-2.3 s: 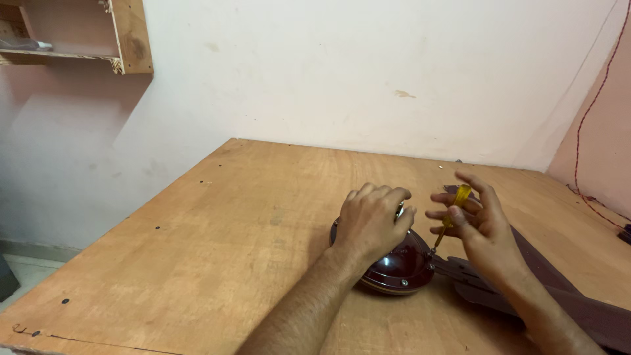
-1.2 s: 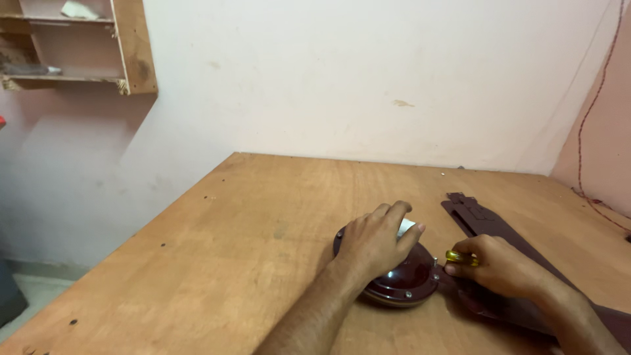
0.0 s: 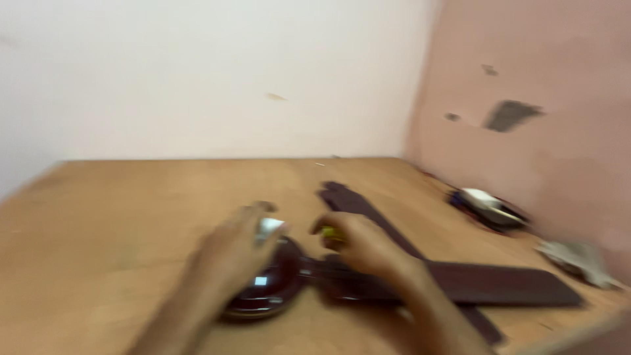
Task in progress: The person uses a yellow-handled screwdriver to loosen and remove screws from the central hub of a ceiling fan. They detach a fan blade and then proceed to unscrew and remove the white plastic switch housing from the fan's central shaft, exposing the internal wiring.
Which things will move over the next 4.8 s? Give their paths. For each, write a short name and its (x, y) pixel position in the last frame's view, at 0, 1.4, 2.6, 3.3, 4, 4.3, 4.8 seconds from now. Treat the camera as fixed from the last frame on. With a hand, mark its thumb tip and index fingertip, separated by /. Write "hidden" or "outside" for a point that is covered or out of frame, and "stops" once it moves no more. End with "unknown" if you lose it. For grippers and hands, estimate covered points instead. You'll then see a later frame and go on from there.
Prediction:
yellow-handled screwdriver: (331, 234) (433, 236) (319, 227) (317, 232) (305, 245) (315, 220) (307, 254)
round maroon fan motor hub: (254, 278) (267, 277) (253, 275) stops
left hand: (282, 226)/(267, 207) (289, 241)/(274, 207) (276, 242)/(262, 213) (276, 243)/(264, 211) (276, 239)/(262, 199) (279, 244)/(254, 205) (277, 245)/(258, 218)
right hand: (330, 245)/(318, 233) (423, 225)/(407, 231) (323, 202)/(311, 213) (318, 206)/(307, 217) (318, 183)/(308, 209) (318, 180)/(319, 214) (322, 192)/(327, 218)

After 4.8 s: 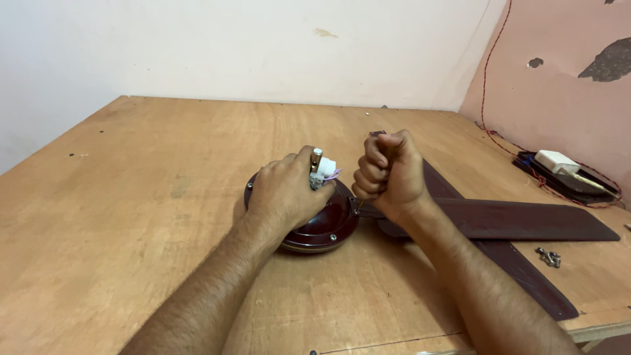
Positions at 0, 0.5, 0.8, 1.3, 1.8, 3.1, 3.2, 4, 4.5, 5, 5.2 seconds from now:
yellow-handled screwdriver: (362, 197) (370, 170) (373, 179) (371, 181) (372, 169) (370, 168) (369, 167) (366, 167) (371, 167) stops
right hand: (385, 132)/(388, 160) (391, 124)/(369, 143) (405, 117)/(385, 155) (381, 122)/(382, 147) (372, 137)/(369, 136) (381, 142)/(377, 118) (380, 143)/(369, 131) (373, 146)/(366, 132) (383, 139)/(380, 120) (380, 136)/(369, 129) (386, 136)/(379, 120)

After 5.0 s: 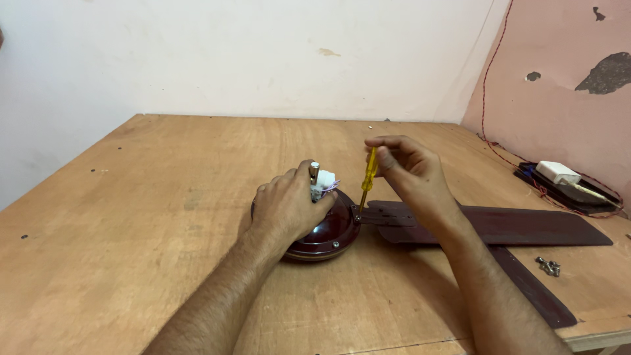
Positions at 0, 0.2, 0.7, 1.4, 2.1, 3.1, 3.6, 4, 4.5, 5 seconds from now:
yellow-handled screwdriver: (369, 177) (371, 178) (369, 179) (372, 179) (374, 179) (379, 170) (394, 181) (395, 196) (397, 173) (394, 180)
small metal screw: (358, 217) (357, 217) (358, 216) (359, 214) hidden hidden hidden hidden (358, 168) (359, 170)
left hand: (330, 199)/(307, 169) (330, 199)/(307, 169) (331, 199)/(307, 167) (331, 198)/(307, 165) (355, 200)/(356, 199) (349, 208)/(363, 189) (347, 217)/(353, 216) (376, 202)/(363, 194) (360, 170)/(353, 165) (355, 168)/(346, 169)
right hand: (378, 150)/(369, 143) (384, 150)/(378, 134) (375, 153)/(371, 144) (374, 154)/(375, 142) (380, 153)/(378, 145) (391, 145)/(380, 127) (377, 188)/(386, 174) (374, 203)/(381, 196) (360, 176)/(362, 161) (362, 176)/(363, 170)

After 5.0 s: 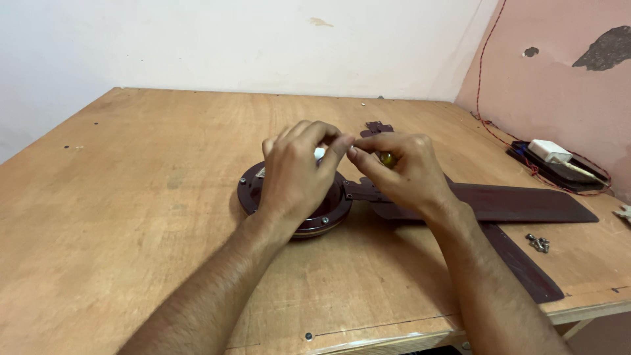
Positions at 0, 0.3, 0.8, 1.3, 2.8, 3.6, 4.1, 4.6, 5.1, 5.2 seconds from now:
yellow-handled screwdriver: (387, 158) (429, 193) (553, 231) (580, 225) hidden (348, 140) (353, 164) (355, 167) stops
round maroon fan motor hub: (295, 197) (295, 200) (279, 194) (301, 195) (305, 199) (305, 194) (301, 195) stops
maroon fan blade: (476, 202) (476, 202) (476, 202) (476, 202) (466, 212) (494, 217) stops
small metal screw: (351, 147) (395, 189) (518, 236) hidden hidden hidden hidden hidden hidden hidden
left hand: (347, 144)/(337, 145) (331, 155)/(326, 138) (308, 158)/(292, 145) (333, 157)/(313, 150) (307, 138)/(284, 142) (335, 179)/(297, 159) (329, 188)/(302, 169) (311, 221)/(293, 160) stops
right hand: (354, 153)/(355, 147) (397, 196)/(401, 185) (529, 236)/(539, 235) (535, 223)/(546, 224) (401, 189)/(424, 167) (355, 111)/(344, 106) (358, 132)/(342, 120) (347, 148)/(338, 125) (352, 148)/(341, 131) (354, 146)/(342, 132)

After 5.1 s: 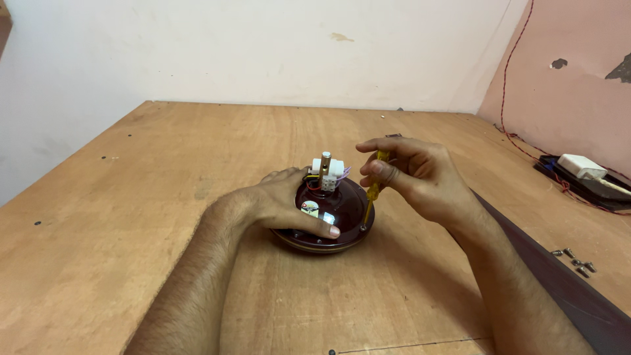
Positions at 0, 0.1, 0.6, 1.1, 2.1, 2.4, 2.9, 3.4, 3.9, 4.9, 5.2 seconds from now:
yellow-handled screwdriver: (374, 189) (374, 189) (379, 176) (380, 178) (352, 183) (349, 188) (346, 188) (347, 186) (351, 184) (355, 185) (360, 178)
white cylindrical plastic housing (capacitor): (328, 167) (328, 167) (328, 167) (320, 166) (304, 173) (306, 174) (304, 175) (306, 179) (305, 173) (291, 159) (303, 159)
left hand: (330, 237)/(308, 178) (330, 237)/(308, 179) (320, 226)/(292, 166) (320, 203)/(316, 154) (306, 199)/(300, 151) (309, 199)/(303, 160) (307, 199)/(300, 160) (309, 203)/(294, 165) (304, 184)/(296, 162) (295, 173)/(293, 147) (287, 173)/(303, 154)
right hand: (372, 166)/(361, 149) (374, 165)/(362, 150) (380, 151)/(371, 136) (371, 154)/(376, 141) (318, 201)/(332, 148) (316, 199)/(329, 157) (315, 195)/(331, 160) (318, 191)/(333, 158) (318, 193)/(331, 161) (325, 196)/(333, 153) (329, 194)/(329, 156)

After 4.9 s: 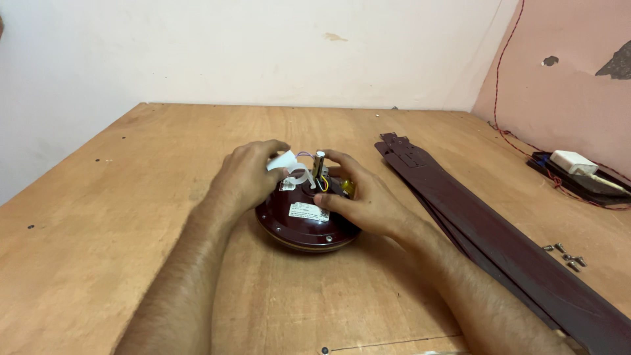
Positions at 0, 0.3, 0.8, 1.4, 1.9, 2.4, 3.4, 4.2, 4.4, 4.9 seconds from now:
yellow-handled screwdriver: (348, 186) (352, 180) (364, 180) (381, 176) (379, 171) (369, 177) (368, 187) (360, 188) (366, 191) (362, 193)
white cylindrical plastic housing (capacitor): (282, 162) (294, 162) (337, 176) (322, 169) stops
left hand: (288, 175)/(286, 150) (280, 176)/(296, 156) (312, 151)/(305, 144) (321, 173)/(312, 159) (324, 168)/(309, 161) (325, 162)/(314, 169) (326, 161)/(317, 168) (328, 163)/(318, 169) (328, 164)/(318, 169) (328, 167)/(314, 175)
right hand: (318, 198)/(326, 155) (322, 196)/(322, 158) (340, 188)/(333, 166) (371, 147)/(365, 136) (374, 144)/(380, 147) (384, 168)/(380, 172) (372, 190)/(372, 179) (356, 196)/(369, 185) (353, 191)/(366, 182) (347, 189)/(364, 194)

